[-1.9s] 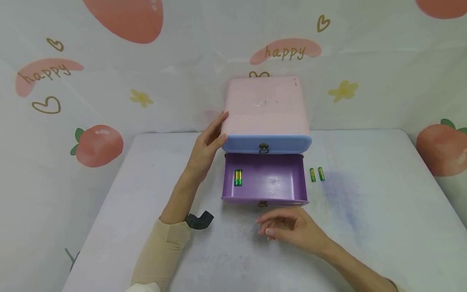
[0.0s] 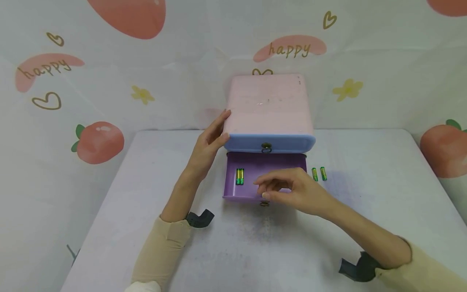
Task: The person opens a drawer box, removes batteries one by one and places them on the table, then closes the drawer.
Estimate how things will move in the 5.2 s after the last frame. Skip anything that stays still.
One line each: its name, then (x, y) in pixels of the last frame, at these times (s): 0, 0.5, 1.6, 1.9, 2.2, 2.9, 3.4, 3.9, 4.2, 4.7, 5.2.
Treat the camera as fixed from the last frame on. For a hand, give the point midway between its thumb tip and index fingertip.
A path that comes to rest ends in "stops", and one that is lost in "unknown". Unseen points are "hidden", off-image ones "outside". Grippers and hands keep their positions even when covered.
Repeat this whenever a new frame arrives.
green and gold battery: (242, 176) (242, 176) (242, 176) (242, 176) (242, 176) (241, 176) (242, 177) (244, 179) (245, 181) (255, 179) (264, 177)
right hand: (259, 192) (255, 180) (245, 179) (241, 179) (240, 179) (238, 179) (239, 180) (241, 182) (243, 185) (252, 183) (264, 182)

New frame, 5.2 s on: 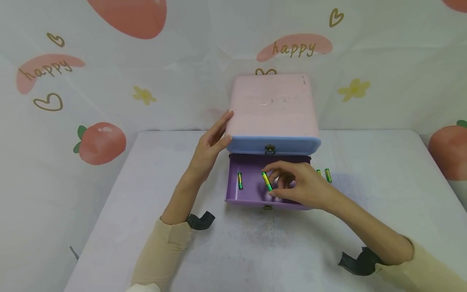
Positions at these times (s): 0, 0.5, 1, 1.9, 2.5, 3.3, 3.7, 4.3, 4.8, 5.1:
green and gold battery: (267, 181) (281, 182) (298, 179) (323, 179) (330, 180) (331, 186) (329, 189) (326, 191) stops
right hand: (267, 185) (280, 186) (297, 184) (323, 182) (331, 183) (332, 189) (330, 192) (326, 194) stops

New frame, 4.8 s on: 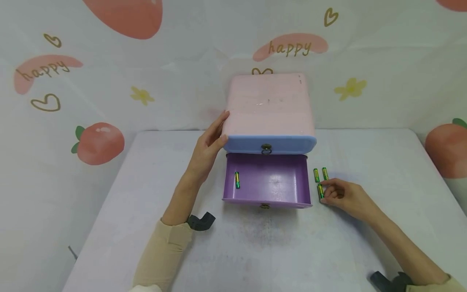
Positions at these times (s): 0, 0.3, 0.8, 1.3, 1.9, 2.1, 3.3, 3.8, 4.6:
right hand: (321, 194) (321, 194) (321, 194) (323, 192) (322, 189) (322, 185) (306, 180) (292, 181) (266, 181)

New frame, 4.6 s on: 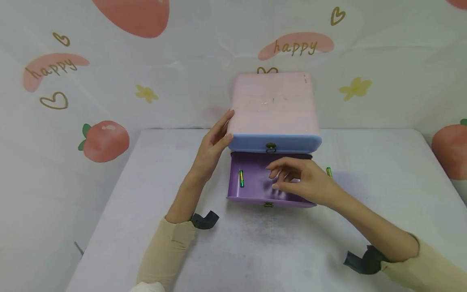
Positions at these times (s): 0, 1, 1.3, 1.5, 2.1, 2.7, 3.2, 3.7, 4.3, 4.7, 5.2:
green and gold battery: (242, 178) (242, 178) (242, 178) (242, 178) (242, 178) (242, 178) (241, 179) (242, 178) (245, 177) (251, 178) (260, 177)
right hand: (270, 180) (254, 178) (249, 177) (247, 177) (243, 178) (240, 179) (239, 182) (240, 182) (242, 181) (248, 181) (257, 181)

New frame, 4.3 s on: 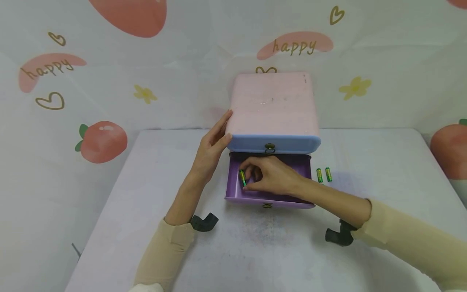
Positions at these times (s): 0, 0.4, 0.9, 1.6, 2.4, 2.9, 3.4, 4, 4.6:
green and gold battery: (243, 178) (249, 179) (259, 178) (277, 178) (296, 175) (312, 174) (323, 175) (334, 176) (340, 180)
right hand: (240, 182) (247, 183) (256, 182) (275, 182) (296, 181) (312, 179) (323, 179) (334, 179) (339, 183)

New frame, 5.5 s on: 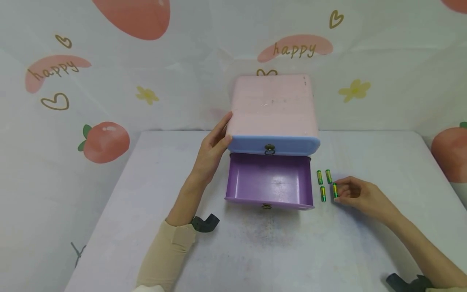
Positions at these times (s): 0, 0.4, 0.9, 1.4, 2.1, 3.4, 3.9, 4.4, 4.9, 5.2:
right hand: (336, 194) (333, 197) (334, 197) (334, 196) (333, 197) (312, 220) (305, 226) (294, 225) (284, 221) (278, 220)

